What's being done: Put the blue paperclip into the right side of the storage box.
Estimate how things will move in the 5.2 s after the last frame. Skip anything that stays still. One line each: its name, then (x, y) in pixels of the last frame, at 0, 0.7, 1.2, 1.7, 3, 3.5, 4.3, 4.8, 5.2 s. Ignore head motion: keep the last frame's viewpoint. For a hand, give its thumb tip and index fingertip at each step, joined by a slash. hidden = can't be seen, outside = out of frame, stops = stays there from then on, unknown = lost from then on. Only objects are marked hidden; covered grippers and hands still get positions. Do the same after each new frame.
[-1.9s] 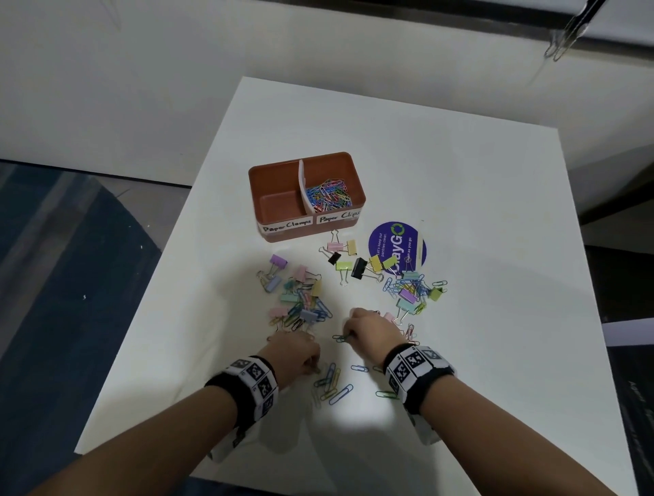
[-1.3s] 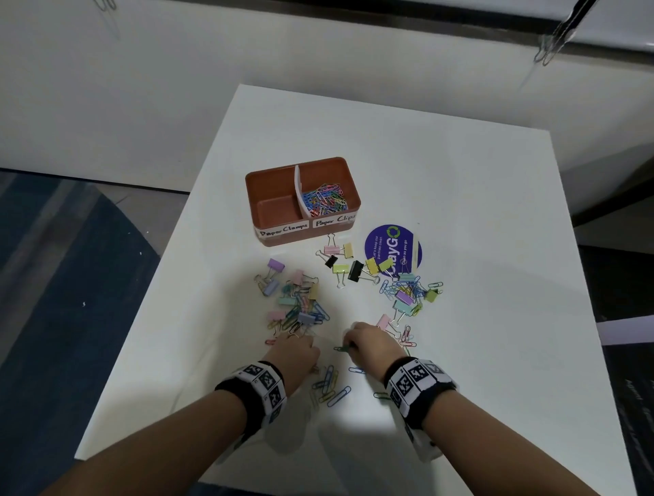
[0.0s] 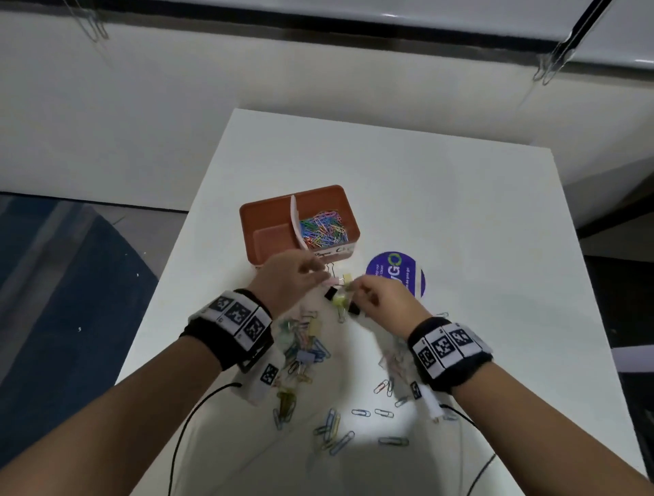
blue paperclip: (361, 413) (361, 413) (359, 414) (356, 400) (362, 395) (362, 395) (357, 392) (353, 405) (354, 344)
left hand: (330, 273)/(325, 273) (334, 419)/(331, 405) (330, 411)/(328, 404) (320, 395)/(317, 391) (308, 466)/(318, 431) (321, 452)/(310, 437) (329, 416)/(326, 403) (323, 411)/(319, 406) (339, 329)/(328, 330)
right hand: (357, 294)/(347, 291) (392, 419)/(383, 414) (364, 414)/(357, 407) (373, 417)/(364, 417) (342, 456)/(338, 440) (353, 444)/(355, 448) (364, 399)/(362, 395) (359, 400)/(362, 405) (355, 342)/(359, 348)

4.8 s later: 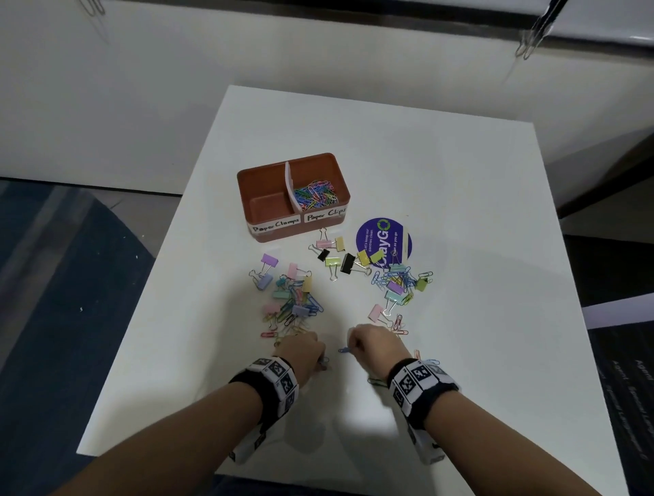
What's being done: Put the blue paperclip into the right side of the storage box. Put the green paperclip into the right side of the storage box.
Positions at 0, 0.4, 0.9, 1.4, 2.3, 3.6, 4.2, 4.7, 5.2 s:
blue paperclip: (344, 351) (344, 293) hidden hidden hidden hidden hidden hidden hidden
olive green paperclip: hidden hidden hidden hidden hidden (271, 358) (271, 358) (280, 364) (282, 366)
left hand: (317, 357)/(313, 354) (330, 277)/(321, 280) (321, 177)/(314, 169) (279, 285)/(272, 281) (266, 337)/(262, 334) (264, 343)/(265, 331) (285, 344)/(282, 336) (281, 335)/(280, 330) (276, 317)/(275, 314)
right hand: (350, 346)/(352, 350) (345, 290)/(349, 295) (337, 183)/(331, 180) (326, 310)/(320, 304) (313, 336)/(310, 339) (292, 359)/(289, 353) (310, 352)/(308, 352) (288, 364)/(296, 358) (296, 366)/(296, 362)

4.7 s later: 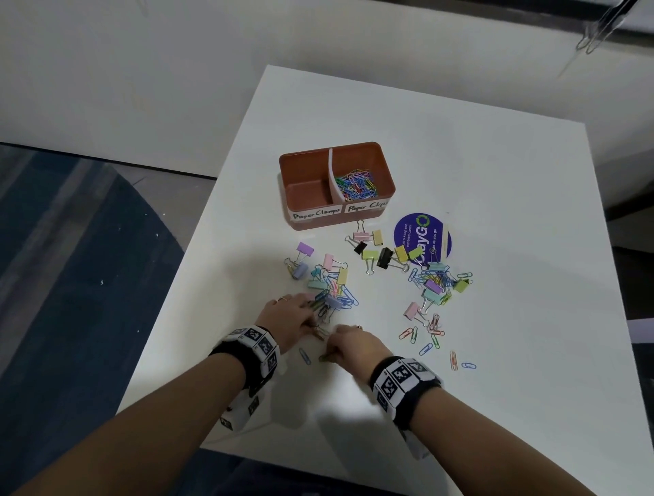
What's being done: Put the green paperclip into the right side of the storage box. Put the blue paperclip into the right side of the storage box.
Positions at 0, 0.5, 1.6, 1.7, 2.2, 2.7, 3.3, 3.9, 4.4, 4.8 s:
left hand: (316, 326)/(314, 321) (314, 308)/(312, 305) (346, 209)/(345, 198) (331, 231)/(330, 222) (311, 362)/(309, 344) (312, 340)/(306, 335) (318, 293)/(314, 285) (318, 293)/(316, 290) (317, 286)/(314, 284) (314, 289)/(310, 287)
right hand: (322, 357)/(329, 351) (330, 359)/(330, 354) (369, 207)/(365, 206) (362, 240)/(361, 239) (320, 333)/(321, 324) (348, 330)/(345, 332) (341, 304)/(344, 300) (347, 311)/(352, 308) (351, 309)/(348, 309) (348, 314)/(348, 316)

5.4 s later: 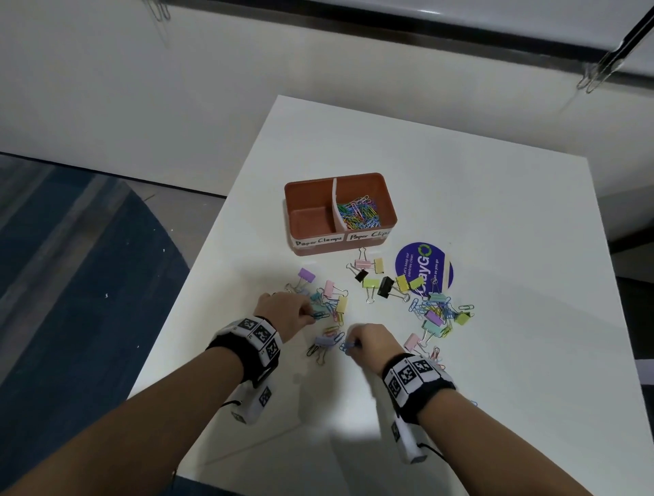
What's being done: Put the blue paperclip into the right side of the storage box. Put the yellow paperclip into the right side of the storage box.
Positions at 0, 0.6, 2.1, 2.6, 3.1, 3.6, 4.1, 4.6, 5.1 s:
blue paperclip: (345, 346) (385, 190) hidden hidden hidden hidden hidden hidden hidden
yellow paperclip: hidden hidden (341, 343) (351, 341) (345, 341) (339, 341) (344, 328) (361, 334) (343, 324)
left hand: (316, 313)/(311, 311) (371, 200)/(359, 199) (308, 341)/(302, 333) (319, 348)/(320, 342) (313, 342)/(314, 338) (319, 333)/(317, 327) (323, 327)/(336, 307) (331, 337)/(338, 308) (315, 340)/(327, 315)
right hand: (347, 350)/(348, 352) (376, 196)/(379, 189) (348, 346)/(343, 345) (357, 345)/(351, 344) (332, 333)/(331, 332) (345, 344)/(348, 347) (349, 332)/(334, 323) (365, 335)/(355, 328) (351, 329)/(339, 320)

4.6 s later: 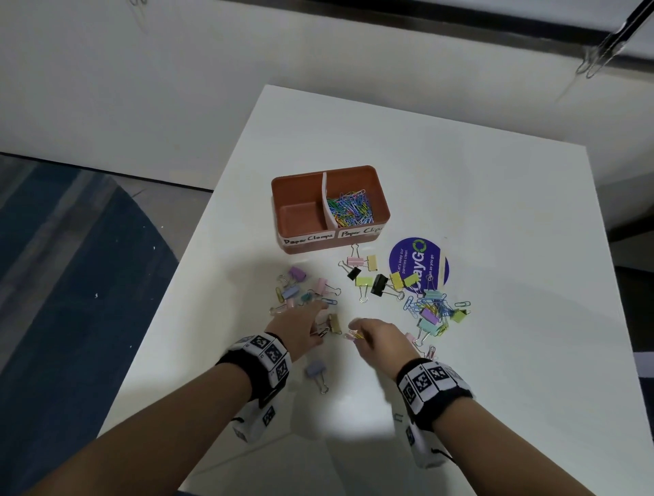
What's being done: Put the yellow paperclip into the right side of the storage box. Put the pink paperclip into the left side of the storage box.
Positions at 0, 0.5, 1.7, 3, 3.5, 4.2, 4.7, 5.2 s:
yellow paperclip: (355, 334) (335, 325) (342, 317) hidden hidden hidden hidden hidden
pink paperclip: hidden hidden (320, 320) (320, 320) (323, 326) (323, 335) hidden hidden
left hand: (323, 338)/(330, 309) (306, 342)/(318, 316) (323, 299)/(320, 299) (321, 257)/(317, 249) (322, 324)/(319, 316) (317, 336)/(323, 329) (267, 294)/(274, 283) (280, 289)/(285, 283)
right hand: (358, 336)/(348, 328) (344, 330)/(332, 320) (344, 328)/(344, 331) (367, 246)/(358, 246) (342, 314)/(341, 315) (352, 332)/(345, 335) (308, 324)/(295, 318) (318, 317)/(302, 307)

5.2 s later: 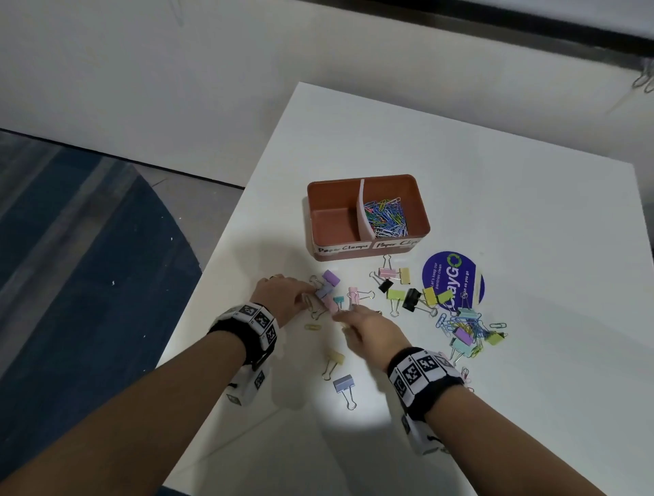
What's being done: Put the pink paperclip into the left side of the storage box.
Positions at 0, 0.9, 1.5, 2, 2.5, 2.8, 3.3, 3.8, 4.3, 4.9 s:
yellow paperclip: (313, 327) (318, 340) (393, 347) hidden hidden hidden hidden hidden hidden (423, 199)
left hand: (309, 298)/(314, 291) (304, 300)/(297, 298) (368, 318)/(366, 316) (452, 327)/(440, 318) (451, 317)/(447, 308) (449, 315)/(442, 315) (463, 318)/(455, 311) (450, 311)/(443, 305) (450, 307)/(442, 304) (417, 206)/(404, 207)
right hand: (348, 330)/(332, 318) (329, 336)/(326, 335) (405, 354)/(412, 358) (512, 337)/(506, 334) (498, 327)/(500, 327) (501, 341)/(499, 346) (488, 324)/(480, 314) (483, 331)/(482, 332) (492, 328)/(498, 333) (419, 203)/(415, 193)

